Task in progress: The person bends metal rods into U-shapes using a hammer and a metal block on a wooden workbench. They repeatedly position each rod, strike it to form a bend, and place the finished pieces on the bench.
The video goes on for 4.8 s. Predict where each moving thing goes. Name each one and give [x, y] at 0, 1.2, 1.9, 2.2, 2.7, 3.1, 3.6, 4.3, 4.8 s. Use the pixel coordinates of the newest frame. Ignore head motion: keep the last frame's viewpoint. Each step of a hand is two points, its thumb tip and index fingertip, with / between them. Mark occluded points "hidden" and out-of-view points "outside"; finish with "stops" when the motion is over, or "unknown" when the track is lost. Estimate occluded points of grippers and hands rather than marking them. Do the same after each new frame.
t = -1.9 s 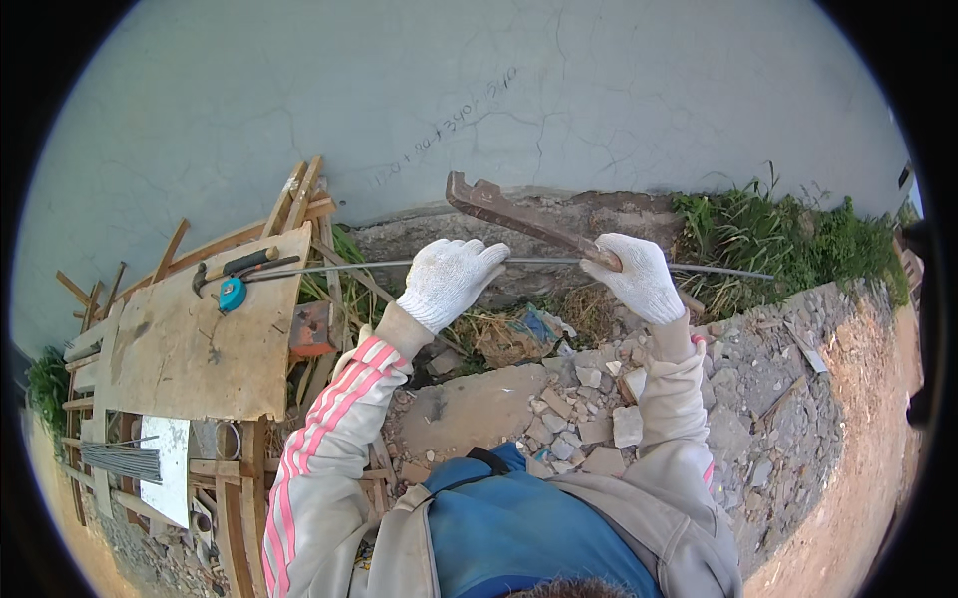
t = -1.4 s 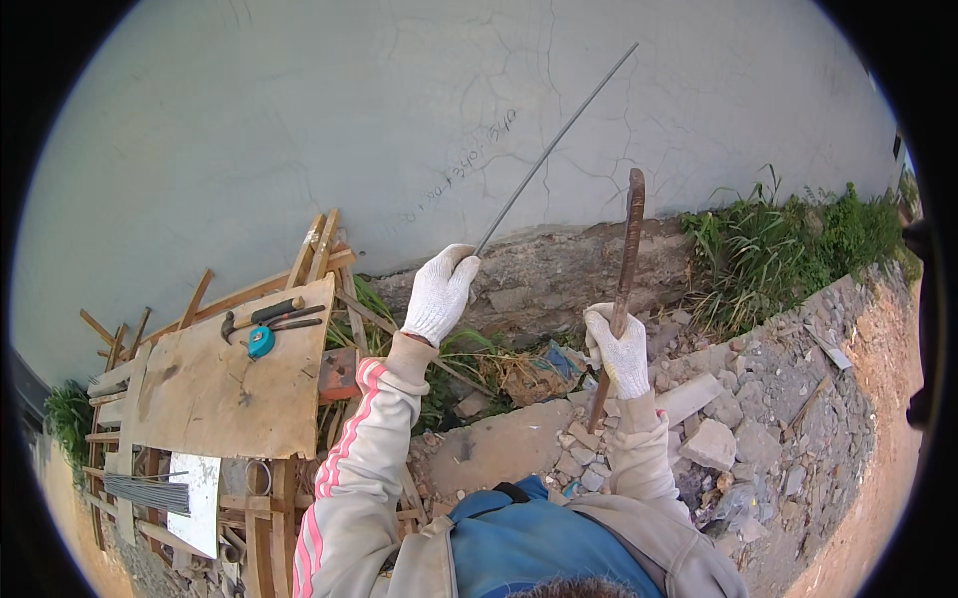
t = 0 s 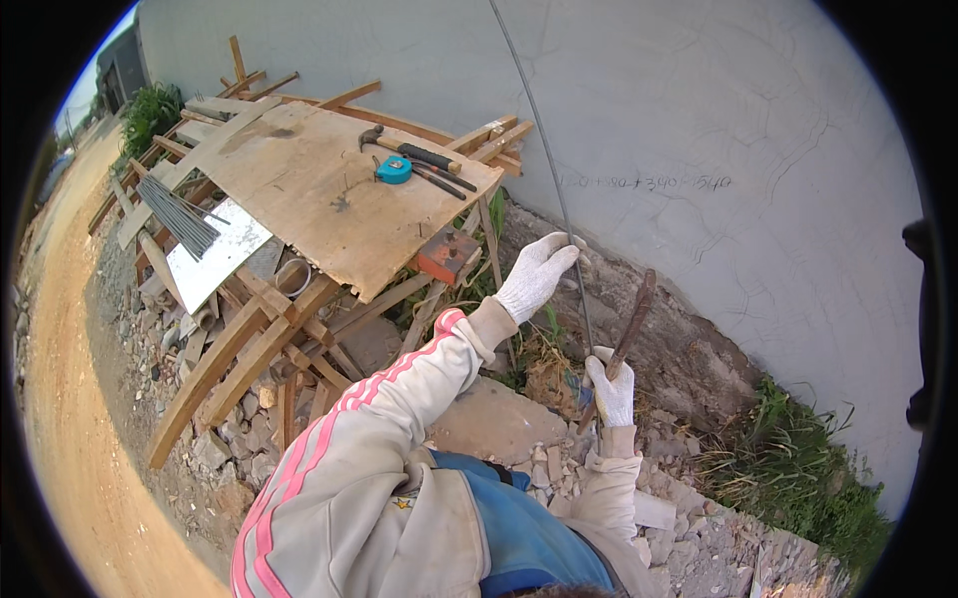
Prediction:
thin gray metal rod: [566, 224] [510, 303] [503, 302] [502, 298] [499, 300] [470, 263] [433, 232] [433, 232] [448, 248]
rusty rebar bending wrench: [623, 347] [629, 394] [611, 403] [610, 399] [605, 407] [585, 344] [517, 288] [522, 292] [557, 280]
left hand: [574, 249]/[583, 248] [552, 338]/[558, 343] [552, 349]/[552, 350] [553, 347]/[553, 347] [548, 348]/[548, 346] [441, 245]/[440, 238] [415, 216]/[401, 200] [416, 215]/[398, 195] [413, 213]/[393, 194]
right hand: [589, 358]/[590, 350] [614, 417]/[617, 412] [604, 427]/[608, 425] [605, 424]/[613, 422] [605, 424]/[611, 413] [589, 369]/[599, 366] [525, 317]/[539, 315] [521, 316]/[534, 315] [566, 304]/[575, 301]

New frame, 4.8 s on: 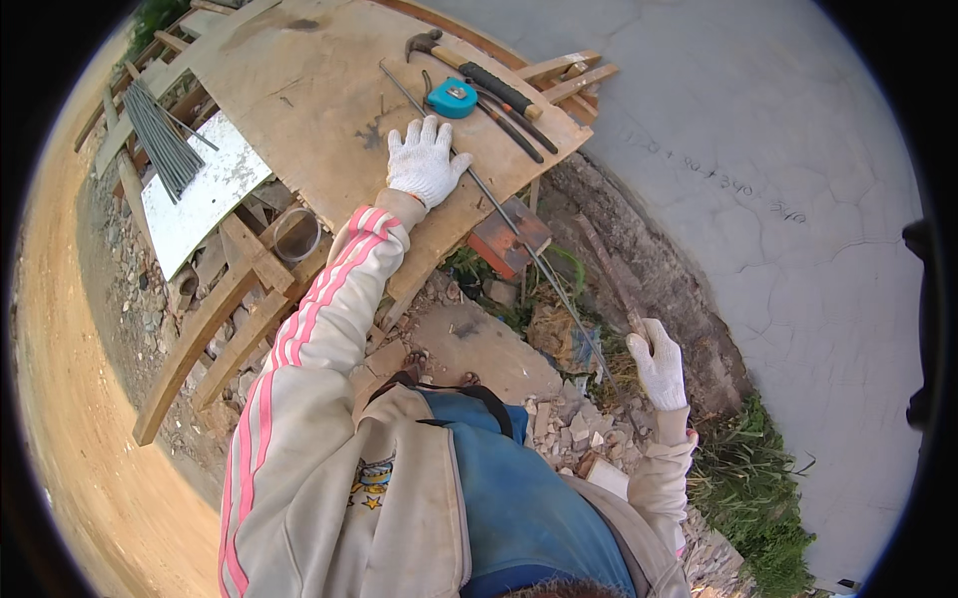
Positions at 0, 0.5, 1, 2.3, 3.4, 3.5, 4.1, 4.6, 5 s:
thin gray metal rod: [501, 211] [505, 227] [513, 235] [522, 236] [496, 272] [499, 267] [521, 257] [507, 270] [478, 272]
rusty rebar bending wrench: [626, 299] [614, 276] [613, 257] [620, 257] [573, 342] [573, 342] [582, 357] [568, 367] [530, 386]
left hand: [466, 158]/[443, 127] [457, 153]/[433, 121] [456, 152]/[430, 119] [630, 418]/[628, 441] [396, 440]/[397, 453] [395, 442]/[397, 455] [396, 444]/[411, 447] [365, 412]/[379, 414] [324, 344]/[340, 345]
right hand: [628, 334]/[636, 329] [617, 287]/[629, 283] [612, 267]/[629, 261] [608, 263]/[622, 262] [564, 336]/[575, 351] [565, 338]/[575, 351] [600, 431]/[607, 440] [570, 447]/[576, 457] [511, 457]/[520, 471]

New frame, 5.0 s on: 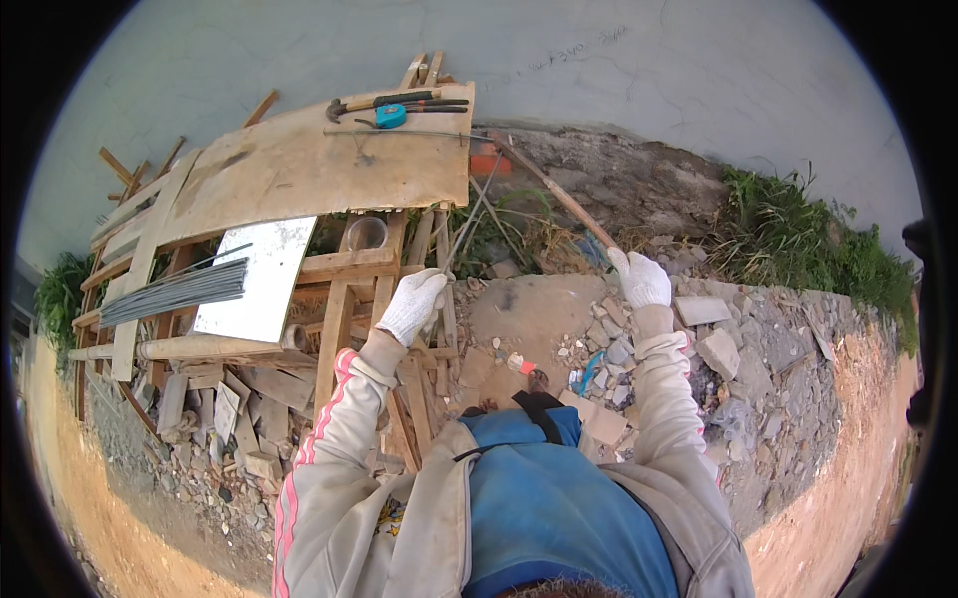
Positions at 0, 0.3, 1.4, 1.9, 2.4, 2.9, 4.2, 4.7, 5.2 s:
thin gray metal rod: [495, 147] [496, 146] outside [396, 11] [460, 124] [470, 140] [464, 148] stops
rusty rebar bending wrench: [576, 209] [563, 212] [649, 169] [538, 62] [565, 114] [549, 130] [548, 135] [573, 118] [562, 143]
left hand: [443, 277]/[451, 278] [421, 271]/[430, 272] [301, 326]/[306, 324] [311, 370]/[331, 373] [421, 307]/[413, 299] [449, 292]/[437, 287] [461, 156]/[452, 155] [453, 162]/[445, 164] [454, 161]/[445, 162]
right hand: [611, 254]/[627, 272] [599, 266]/[615, 282] [594, 189]/[593, 196] [531, 105]/[525, 108] [588, 156]/[594, 163] [576, 161]/[582, 166] [579, 173]/[582, 176] [615, 146]/[616, 146] [586, 140]/[593, 136]

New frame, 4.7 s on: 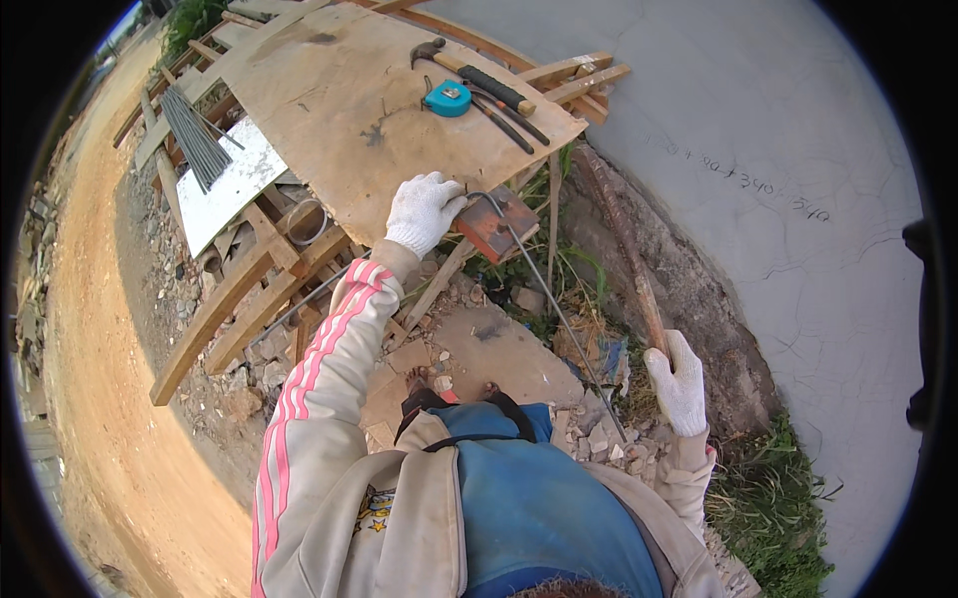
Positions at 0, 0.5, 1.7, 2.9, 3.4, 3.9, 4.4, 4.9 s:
rusty rebar bending wrench: [638, 272] [616, 277] [615, 259] [629, 278] [624, 324] [625, 327] [563, 367] [557, 372]
left hand: [462, 202]/[456, 196] [461, 203]/[456, 195] [460, 203]/[454, 196] [461, 199]/[458, 192] [474, 201]/[466, 185] [508, 423]/[509, 439] [394, 368]/[408, 360] [396, 366]/[404, 348]
right hand: [641, 353]/[649, 349] [641, 301]/[658, 301] [637, 273]/[657, 269] [680, 309]/[705, 314] [656, 374]/[681, 389] [651, 389]/[673, 406] [558, 452]/[571, 467] [563, 495]/[570, 499]

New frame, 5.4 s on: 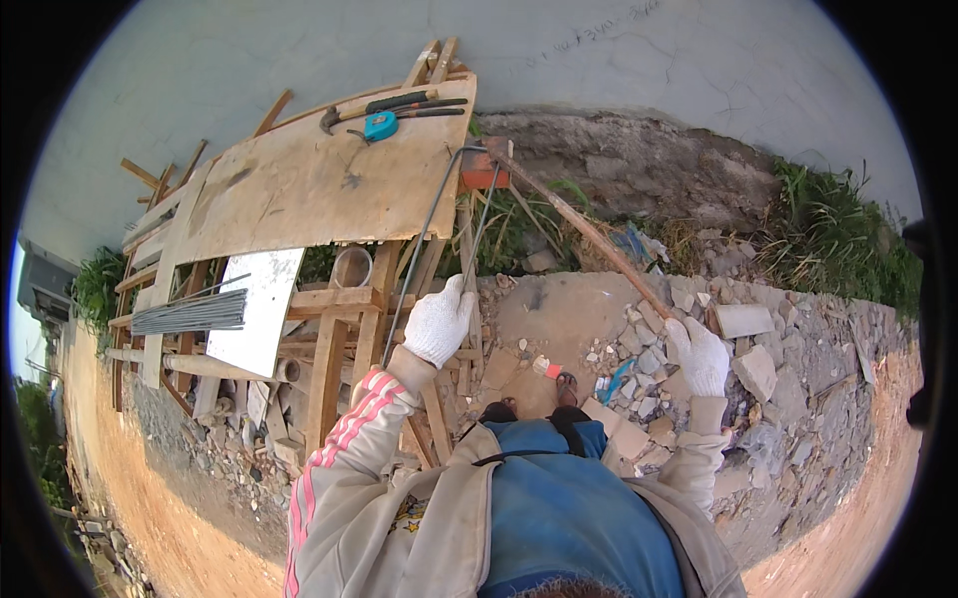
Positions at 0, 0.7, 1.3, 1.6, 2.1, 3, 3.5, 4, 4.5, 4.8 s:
thin gray metal rod: [479, 148] [454, 166] [450, 154] [448, 113] [416, 21] [594, 97] [566, 84] [508, 90] [466, 88] [488, 80]
rusty rebar bending wrench: [599, 241] [596, 255] [602, 222] [603, 141] [542, 102] [660, 37] [659, 15] outside outside outside
left hand: [469, 296]/[459, 281] [456, 282]/[446, 274] [473, 279]/[467, 268] [470, 250]/[483, 247] [454, 218]/[464, 201] [533, 118]/[510, 108] [519, 52]/[501, 42] [519, 33]/[501, 33] [478, 12]/[469, 15] [457, 28]/[448, 33]
right hand: [670, 324]/[680, 329] [647, 343]/[659, 357] [670, 325]/[688, 330] [614, 293]/[622, 298] [528, 250]/[508, 241] [615, 82]/[593, 78] [600, 48]/[591, 48] outside outside outside

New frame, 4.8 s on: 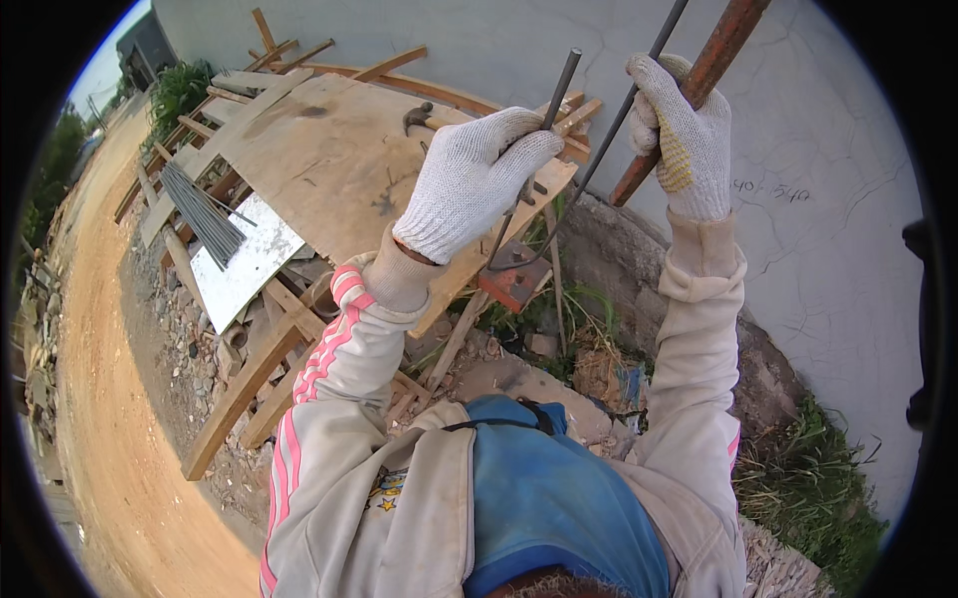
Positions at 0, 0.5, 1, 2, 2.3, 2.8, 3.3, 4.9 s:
thin gray metal rod: [510, 266] [554, 289] [563, 295] [397, 195] [398, 184] [398, 181] [396, 176] [574, 235]
rusty rebar bending wrench: [704, 78] [475, 14] [580, 3] [698, 270] [641, 259] [676, 319] [705, 341] [700, 123]
left hand: [551, 141]/[543, 134] [485, 175]/[468, 159] [486, 157]/[484, 147] [482, 234]/[467, 212] [474, 217]/[445, 193] [456, 206]/[434, 181] [513, 321]/[515, 308] [574, 45]/[578, 47]
right hand: [636, 63]/[632, 67] [434, 42]/[442, 50] [537, 27]/[536, 30] [588, 292]/[585, 288] [562, 309]/[555, 316] [599, 392]/[601, 396] [647, 369]/[647, 371] [634, 129]/[627, 117]

